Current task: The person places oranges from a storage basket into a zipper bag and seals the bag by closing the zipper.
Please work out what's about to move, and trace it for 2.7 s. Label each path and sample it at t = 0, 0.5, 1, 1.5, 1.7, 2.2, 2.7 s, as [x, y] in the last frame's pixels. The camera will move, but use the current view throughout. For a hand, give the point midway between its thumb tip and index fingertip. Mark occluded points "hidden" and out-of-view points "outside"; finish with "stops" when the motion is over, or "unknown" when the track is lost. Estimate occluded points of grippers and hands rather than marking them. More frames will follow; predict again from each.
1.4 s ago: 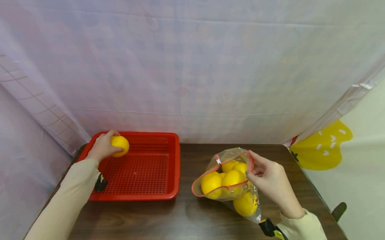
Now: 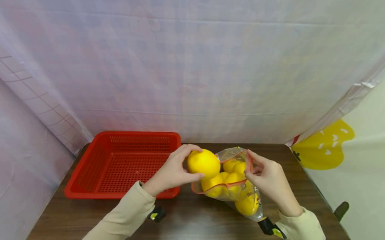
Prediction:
yellow orange: [204, 164] [225, 173] [232, 173] [227, 165] [227, 165] [226, 169] [218, 170]
left hand: [208, 163] [230, 171] [238, 176] [222, 158] [224, 163] [221, 168] [220, 159]
right hand: [250, 159] [249, 159] [249, 160] [249, 158] [250, 159] [254, 161] [262, 187]

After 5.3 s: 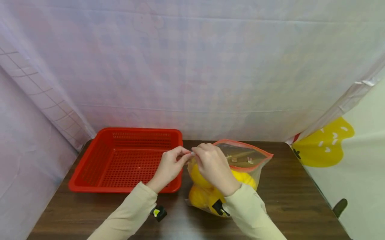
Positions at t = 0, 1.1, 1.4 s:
right hand: [198, 151] [225, 156] [242, 158]

